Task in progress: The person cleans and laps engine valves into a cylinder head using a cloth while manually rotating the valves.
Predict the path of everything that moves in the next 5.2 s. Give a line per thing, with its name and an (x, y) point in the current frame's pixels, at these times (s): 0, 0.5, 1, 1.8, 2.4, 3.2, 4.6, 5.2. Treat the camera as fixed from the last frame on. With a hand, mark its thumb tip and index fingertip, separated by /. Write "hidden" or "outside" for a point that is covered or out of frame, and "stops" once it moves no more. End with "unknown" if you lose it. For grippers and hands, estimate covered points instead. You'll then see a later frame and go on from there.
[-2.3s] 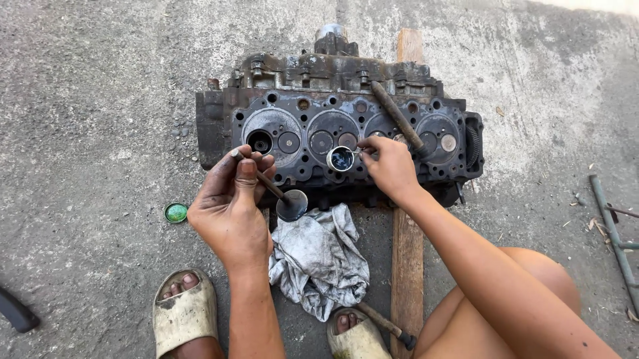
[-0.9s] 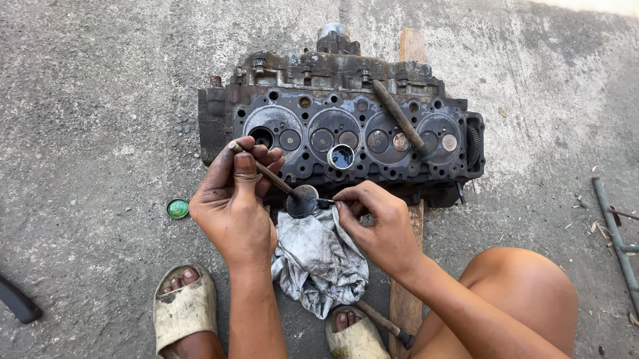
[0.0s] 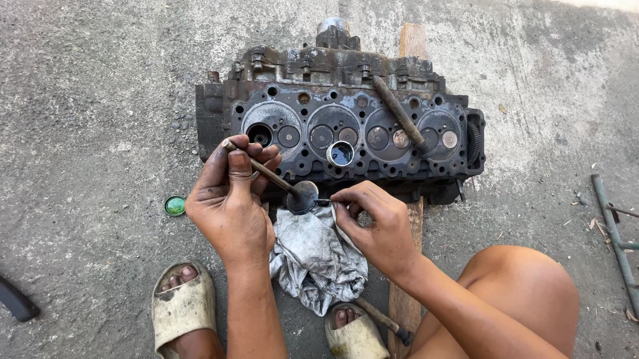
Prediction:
engine valve with long stem: (291, 188) (280, 183) (279, 194) (286, 193) (288, 196) (288, 197) (285, 199) (268, 197)
thin small applicator stick: (324, 200) (348, 170) (347, 173) (346, 178) (323, 214) (319, 213) (319, 214) (356, 160)
left hand: (233, 152)/(243, 143) (230, 153)/(246, 147) (239, 162)/(258, 158) (242, 161)/(262, 158) (238, 162)/(256, 158) (236, 163)/(252, 157) (218, 165)/(236, 161) (243, 167)/(264, 171)
right hand: (339, 199)/(332, 199) (356, 171)/(353, 167) (349, 156)/(351, 156) (362, 181)/(357, 174) (339, 214)/(332, 211) (333, 213)/(327, 212) (334, 213)/(326, 211) (362, 163)/(366, 159)

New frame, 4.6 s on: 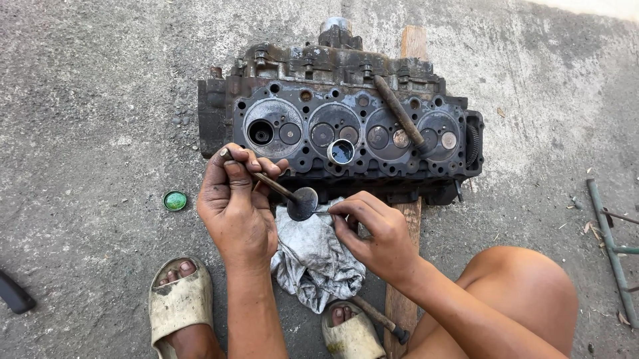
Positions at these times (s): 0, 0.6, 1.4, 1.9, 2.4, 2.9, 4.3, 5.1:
engine valve with long stem: (291, 195) (273, 194) (275, 191) (292, 197) (292, 198) (292, 199) stops
thin small applicator stick: (323, 211) (358, 160) (355, 146) (337, 205) (327, 207) (327, 205) (325, 213) (326, 203)
left hand: (226, 161)/(243, 157) (250, 163)/(270, 168) (252, 163)/(273, 170) (244, 165)/(264, 167) (240, 166)/(259, 168) (241, 168)/(262, 169) (231, 174)/(248, 176) (225, 173)/(245, 173)
right hand: (337, 211)/(330, 209) (364, 163)/(369, 159) (366, 149)/(368, 146) (353, 212)/(350, 205) (342, 210)/(338, 207) (342, 208)/(339, 205) (341, 213)/(334, 212) (340, 203)/(336, 202)

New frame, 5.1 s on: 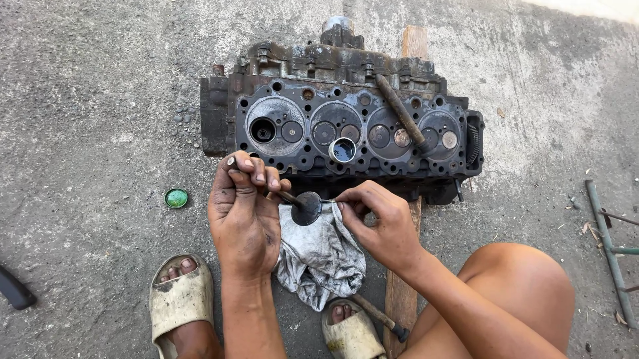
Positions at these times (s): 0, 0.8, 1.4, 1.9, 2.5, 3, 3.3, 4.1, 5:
thin small applicator stick: (329, 200) (316, 220) (326, 204) (329, 203) (328, 203) (327, 204) (325, 204) (322, 209) (333, 200)
left hand: (231, 170)/(249, 170) (226, 167)/(241, 166) (233, 167)/(242, 160) (232, 167)/(237, 158) (235, 164)/(234, 159) (235, 163)/(234, 161) (236, 163)/(233, 163) (236, 163)/(229, 171) (236, 164)/(231, 171)
right hand: (343, 201)/(339, 200) (331, 219)/(325, 217) (340, 206)/(335, 206) (341, 206)/(335, 206) (341, 205)/(335, 205) (339, 204)/(333, 204) (338, 204)/(332, 204) (335, 210)/(329, 210) (347, 203)/(343, 201)

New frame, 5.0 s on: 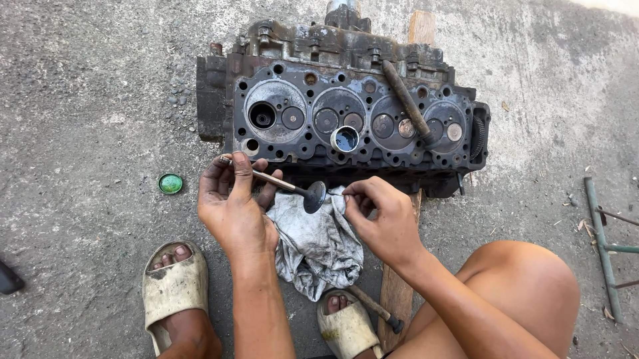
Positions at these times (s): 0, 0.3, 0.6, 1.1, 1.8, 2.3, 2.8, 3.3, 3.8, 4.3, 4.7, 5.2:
engine valve with long stem: (303, 192) (299, 193) (298, 193) (292, 189) (284, 189) (301, 174) (314, 113) (292, 100) (279, 110) (279, 113) (276, 114) (267, 119)
thin small applicator stick: (335, 194) (332, 199) (328, 205) (340, 172) (352, 137) stops
left hand: (234, 153)/(228, 160) (253, 148)/(242, 153) (263, 151)/(250, 153) (259, 151)/(244, 155) (212, 168)/(211, 174) (241, 188)/(239, 188) (271, 180)/(276, 173) (270, 193)/(267, 184) (274, 197)/(270, 190) (274, 197)/(270, 189) (277, 199)/(273, 191) (272, 207)/(268, 197)
right hand: (349, 197)/(346, 194) (346, 199)/(340, 197) (341, 205)/(335, 202) (347, 200)/(342, 194) (359, 138)/(357, 125) (289, 197)/(288, 182) (299, 128)/(301, 117) (284, 117)/(286, 107) (282, 126)/(284, 122) (281, 126)/(285, 121) (278, 124)/(283, 123) (308, 157)/(310, 137)

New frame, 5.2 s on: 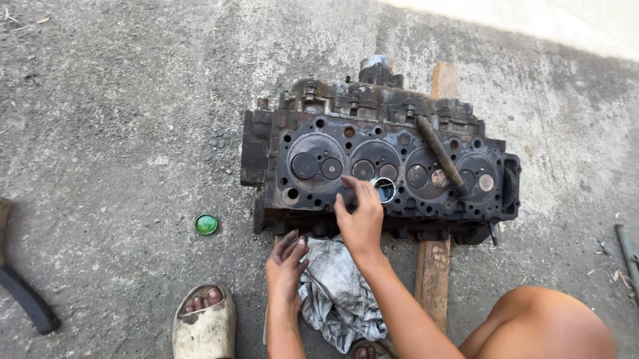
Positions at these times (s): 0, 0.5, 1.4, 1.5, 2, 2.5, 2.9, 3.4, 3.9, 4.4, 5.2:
wooden valve lapping stick with suction cup: (441, 155) (441, 155) (437, 125) (404, 139) (333, 151) (321, 156) (322, 157) (332, 155) (382, 160) (341, 153) (325, 156)
dirty white rag: (339, 293) (335, 278) (341, 286) (341, 287) (345, 287) (346, 289) (337, 288) (316, 263) (318, 260) (327, 283) (319, 273)
left hand: (301, 245)/(296, 234) (317, 272)/(302, 268) (313, 279)/(299, 271) (313, 281)/(299, 273) (310, 279)/(300, 269) (332, 285)/(318, 277) (297, 255)/(294, 243) (282, 205)/(272, 191) (290, 189)/(290, 182) (301, 245)/(293, 247) (276, 222)/(260, 250)
right hand: (341, 200)/(343, 180) (331, 295)/(339, 288) (419, 96)/(417, 109) (389, 113)/(387, 138) (321, 135)/(328, 154) (305, 144)/(317, 161) (307, 146)/(311, 161) (314, 131)/(323, 162) (369, 130)/(372, 166) (326, 130)/(331, 156) (314, 139)/(314, 160)

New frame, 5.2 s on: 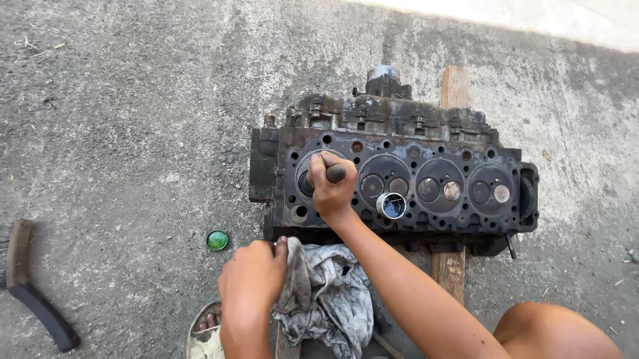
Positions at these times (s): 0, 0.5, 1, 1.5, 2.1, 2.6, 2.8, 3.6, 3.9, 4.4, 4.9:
wooden valve lapping stick with suction cup: (326, 177) (319, 165) (312, 148) (300, 184) (302, 174) (305, 163) (307, 169) (331, 181) (322, 188) (316, 181) (299, 178)
left hand: (281, 242)/(266, 270) (328, 166)/(345, 163) (313, 149)/(287, 113) (303, 197)/(308, 168) (287, 202)/(287, 206) (286, 140)/(293, 104) (279, 133)/(287, 97) (281, 211)/(271, 196) (281, 212)/(271, 196) (283, 202)/(262, 185) (309, 151)/(308, 120)
right hand: (315, 159)/(317, 180) (301, 190)/(293, 177) (305, 134)/(290, 103) (292, 126)/(285, 121) (241, 138)/(255, 156) (301, 126)/(283, 99) (296, 141)/(289, 108) (312, 157)/(326, 194) (299, 161)/(320, 197) (299, 160)/(308, 192) (318, 170)/(297, 138)

